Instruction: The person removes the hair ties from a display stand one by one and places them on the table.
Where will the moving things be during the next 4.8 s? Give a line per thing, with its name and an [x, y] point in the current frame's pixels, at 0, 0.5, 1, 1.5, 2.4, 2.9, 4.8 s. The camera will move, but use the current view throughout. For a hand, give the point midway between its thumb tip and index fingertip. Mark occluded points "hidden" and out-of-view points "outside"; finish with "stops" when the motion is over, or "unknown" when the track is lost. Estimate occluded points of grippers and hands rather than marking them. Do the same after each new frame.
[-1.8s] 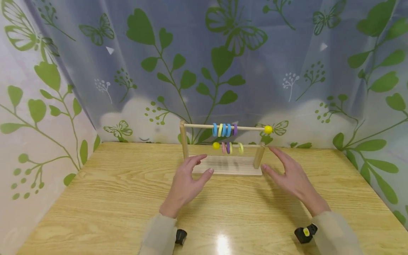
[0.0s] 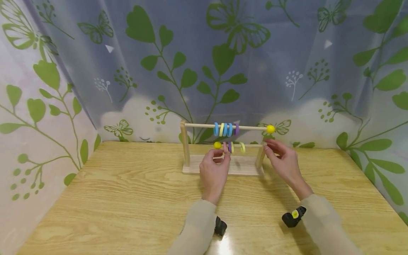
pink hair tie: [225, 147] [225, 147] [222, 147] [219, 146] [211, 146] [209, 150] [205, 167]
left hand: [225, 151] [225, 150] [222, 150] [219, 148] [212, 148] [208, 151] [201, 162]

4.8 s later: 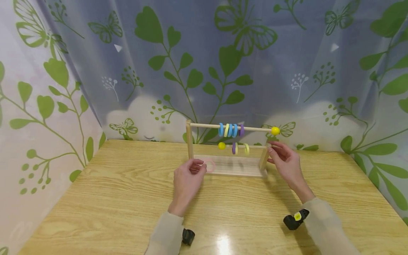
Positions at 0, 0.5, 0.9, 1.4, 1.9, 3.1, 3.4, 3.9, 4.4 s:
pink hair tie: [209, 166] [207, 170] [206, 176] [204, 185] stops
left hand: [205, 162] [203, 166] [201, 170] [200, 178] [202, 183] [214, 167] [220, 163] [226, 157] [232, 152]

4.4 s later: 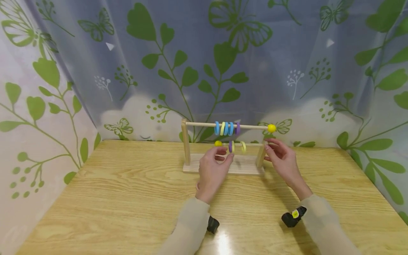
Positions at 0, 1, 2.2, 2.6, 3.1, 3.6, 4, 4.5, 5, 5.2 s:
purple hair tie: [230, 147] [230, 147] [227, 146] [225, 144] [222, 144] [218, 143] [215, 143] [211, 145] [210, 149] [210, 150]
left hand: [229, 151] [230, 148] [227, 147] [225, 146] [222, 146] [218, 145] [216, 146] [211, 147] [208, 148] [207, 149]

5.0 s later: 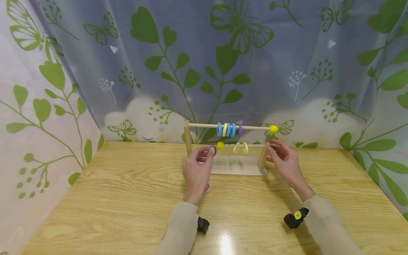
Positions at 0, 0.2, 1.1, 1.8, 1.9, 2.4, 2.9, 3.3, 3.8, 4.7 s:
purple hair tie: [212, 150] [212, 151] [213, 159] [217, 168] [217, 169] [220, 177] [221, 182] [220, 184] [219, 185] [219, 188]
left hand: [210, 149] [209, 150] [210, 156] [214, 164] [214, 165] [217, 171] [218, 175] [218, 177] [217, 178] [216, 175]

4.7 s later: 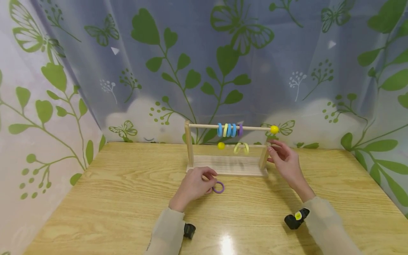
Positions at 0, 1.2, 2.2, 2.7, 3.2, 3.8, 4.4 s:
left hand: [216, 175] [228, 161] [232, 151] [235, 151] [234, 150] [233, 149] [230, 148]

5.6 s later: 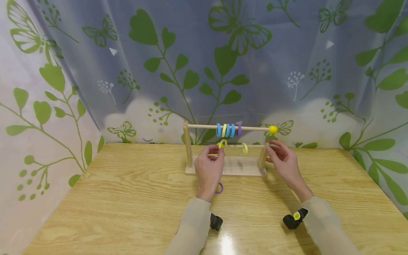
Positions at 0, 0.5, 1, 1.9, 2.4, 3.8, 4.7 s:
pale yellow hair tie: [222, 145] [219, 145] [215, 147] [211, 153] [212, 157] [227, 169] [231, 180]
left hand: [221, 147] [217, 147] [212, 148] [207, 151] [208, 154] [222, 164] [227, 173]

